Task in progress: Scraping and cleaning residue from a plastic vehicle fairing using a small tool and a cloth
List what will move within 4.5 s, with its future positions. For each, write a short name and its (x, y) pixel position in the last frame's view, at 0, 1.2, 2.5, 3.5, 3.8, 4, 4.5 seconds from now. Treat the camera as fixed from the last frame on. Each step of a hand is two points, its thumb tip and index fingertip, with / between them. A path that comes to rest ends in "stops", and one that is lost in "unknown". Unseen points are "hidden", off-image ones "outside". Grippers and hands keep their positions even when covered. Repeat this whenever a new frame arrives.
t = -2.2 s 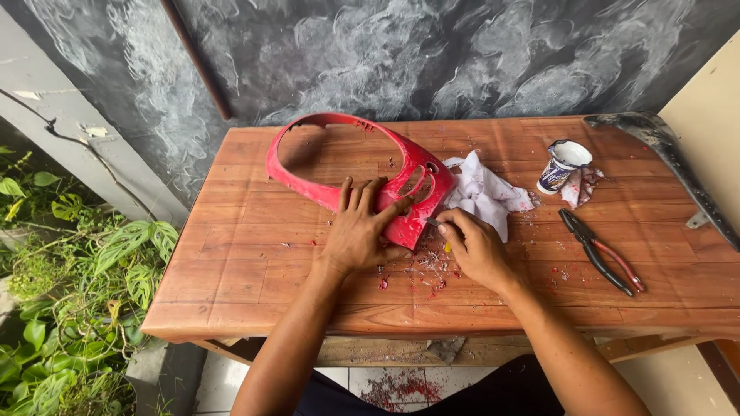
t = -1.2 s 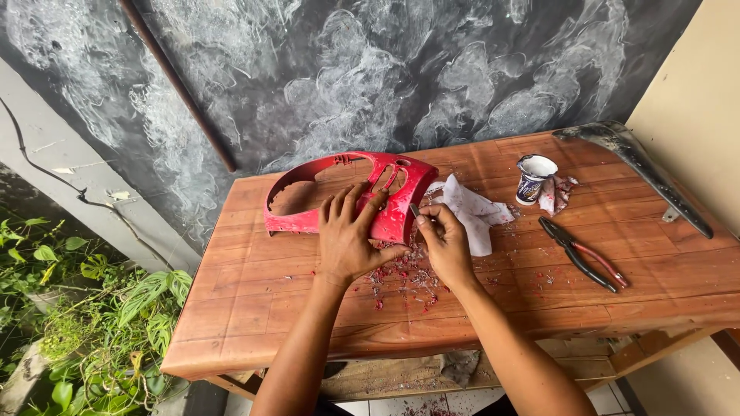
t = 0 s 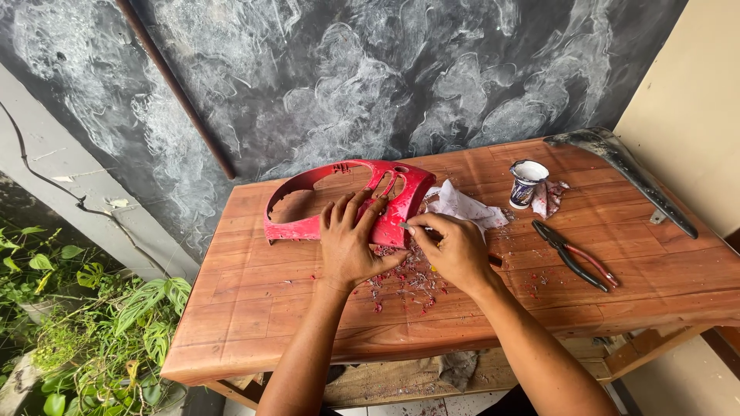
red plastic fairing: (365, 201) (362, 201) (371, 217) (369, 233) stops
small metal scraper blade: (406, 225) (403, 241) (413, 241) hidden hidden hidden hidden
left hand: (407, 252)/(387, 197) (405, 253)/(383, 196) (405, 279)/(387, 210) (386, 291)/(378, 234) (387, 292)/(377, 234) (385, 291)/(378, 234) (391, 287)/(374, 233)
right hand: (418, 229)/(411, 226) (410, 242)/(404, 238) (423, 245)/(415, 237) (425, 287)/(405, 275) (420, 286)/(399, 273) (418, 285)/(397, 272) (410, 275)/(398, 267)

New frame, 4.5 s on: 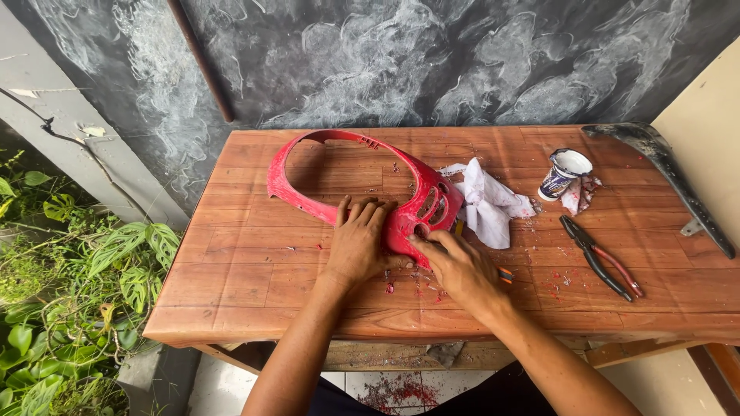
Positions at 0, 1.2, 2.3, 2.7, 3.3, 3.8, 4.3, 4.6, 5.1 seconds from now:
left hand: (408, 265)/(395, 204) (403, 259)/(382, 209) (399, 237)/(382, 204) (398, 243)/(382, 203) (389, 220)/(386, 210) (390, 221)/(386, 211) (432, 273)/(435, 240) (423, 260)/(417, 203) (402, 253)/(386, 208)
right hand: (429, 255)/(417, 245) (424, 252)/(411, 241) (405, 226)/(394, 213) (406, 230)/(395, 221) (427, 247)/(416, 235) (426, 248)/(413, 235) (438, 202)/(435, 190) (435, 208)/(437, 191) (436, 213)/(439, 197)

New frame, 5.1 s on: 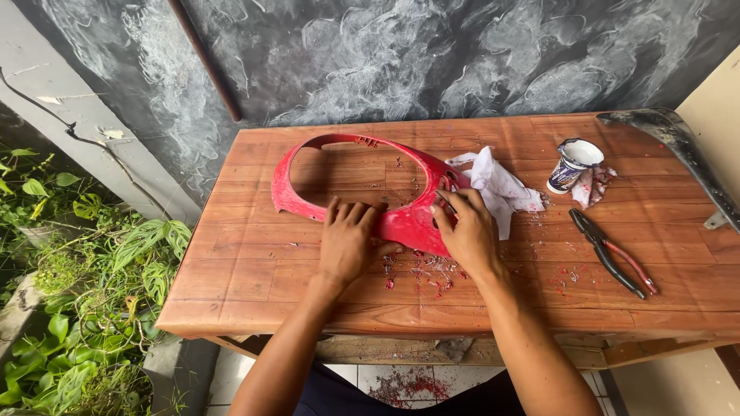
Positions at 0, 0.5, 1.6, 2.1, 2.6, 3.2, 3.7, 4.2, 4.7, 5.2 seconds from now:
red plastic fairing: (387, 210) (387, 222) (392, 219) (395, 219) (404, 210) stops
left hand: (401, 250)/(384, 205) (370, 249)/(368, 197) (346, 197)/(303, 167) (344, 204)/(307, 168) (356, 194)/(318, 157) stops
right hand: (435, 210)/(438, 194) (415, 231)/(416, 207) (442, 245)/(427, 238) (432, 240)/(419, 235) (438, 234)/(430, 230) (436, 238)/(425, 226) (439, 240)/(431, 230) (433, 236)/(425, 229) (421, 234)/(412, 225) (418, 233)/(407, 221)

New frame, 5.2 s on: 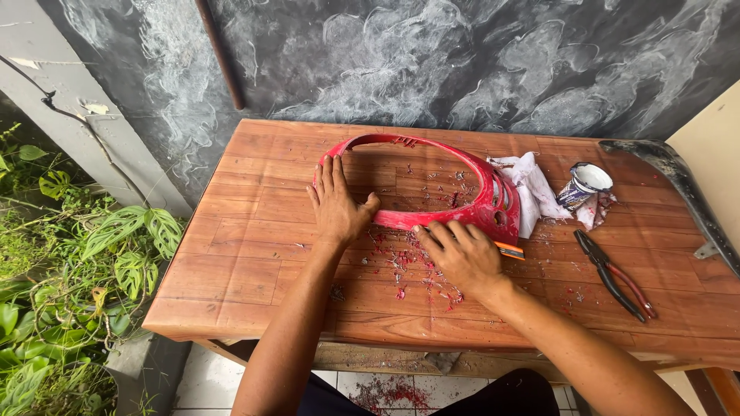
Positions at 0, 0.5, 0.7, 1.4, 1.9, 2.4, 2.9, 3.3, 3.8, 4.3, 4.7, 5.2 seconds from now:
red plastic fairing: (417, 216) (416, 216) (417, 215) (417, 215) (419, 216) (414, 217) (422, 210) (426, 186) (450, 182) stops
small metal scraper blade: hidden hidden hidden hidden hidden hidden hidden hidden (518, 181) (490, 187) (495, 188) (486, 192)
left hand: (372, 200)/(337, 157) (372, 200)/(336, 157) (372, 200)/(336, 157) (372, 201)/(336, 157) (373, 201)/(337, 157) (371, 196)/(343, 158) (402, 229)/(410, 205) (412, 216)/(423, 183) (433, 206)/(448, 175) (434, 206)/(448, 176) (433, 210)/(448, 179) (433, 212)/(447, 182)
right hand: (432, 241)/(422, 228) (427, 241)/(417, 225) (424, 241)/(411, 225) (419, 238)/(408, 226) (422, 241)/(414, 229) (432, 220)/(420, 206) (472, 240)/(475, 210) (495, 200)/(503, 179) (522, 193)/(514, 194) (489, 202)/(485, 197) (501, 194)/(489, 197) (487, 199)/(476, 198)

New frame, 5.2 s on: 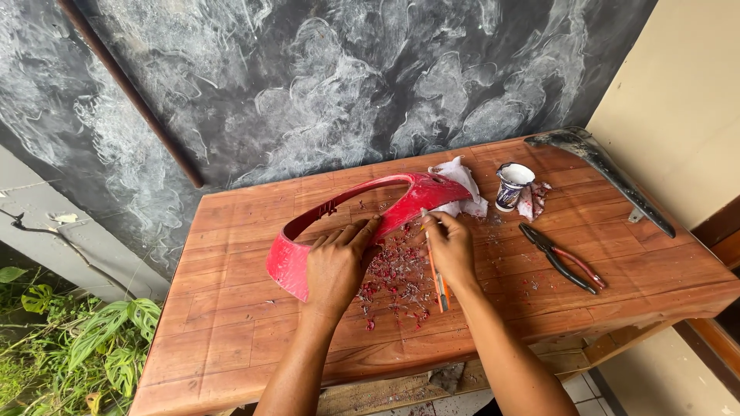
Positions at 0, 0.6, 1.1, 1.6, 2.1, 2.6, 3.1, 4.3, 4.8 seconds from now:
small metal scraper blade: (424, 213) (418, 216) (431, 209) (424, 209) (426, 210) (423, 211) (423, 213) (402, 225) (407, 222)
right hand: (426, 219)/(419, 221) (417, 225)/(409, 225) (430, 215)/(419, 215) (424, 217)/(417, 215) (425, 217)/(417, 216) (422, 218)/(415, 218) (423, 220)/(417, 217) (405, 233)/(401, 229) (411, 229)/(408, 227)

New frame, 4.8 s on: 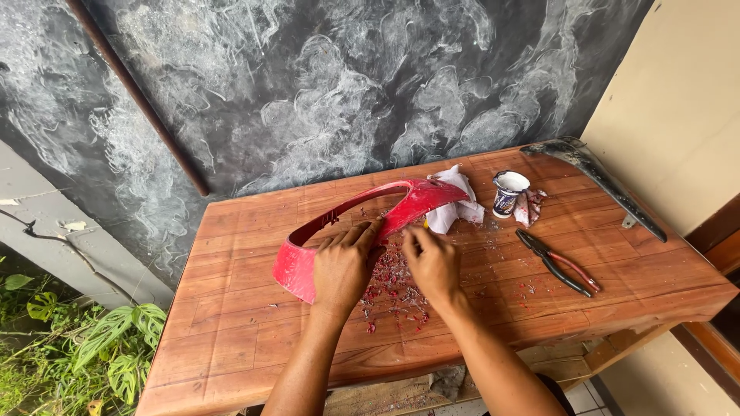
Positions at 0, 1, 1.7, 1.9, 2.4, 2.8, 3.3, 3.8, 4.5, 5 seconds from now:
small metal scraper blade: (406, 228) hidden hidden (436, 215) (424, 216) (409, 223) (393, 238) (394, 240) (398, 235) (412, 219)
left hand: (379, 248)/(378, 220) (369, 241)/(367, 215) (367, 289)/(361, 229) (361, 271)/(361, 232) (369, 269)/(364, 235) stops
right hand: (410, 234)/(407, 232) (387, 265)/(379, 239) (413, 223)/(410, 197) (426, 224)/(426, 199) (431, 226)/(426, 217) (415, 236)/(410, 228) (400, 253)/(396, 246) (399, 251)/(395, 245) (405, 246)/(402, 239) (416, 229)/(415, 224)

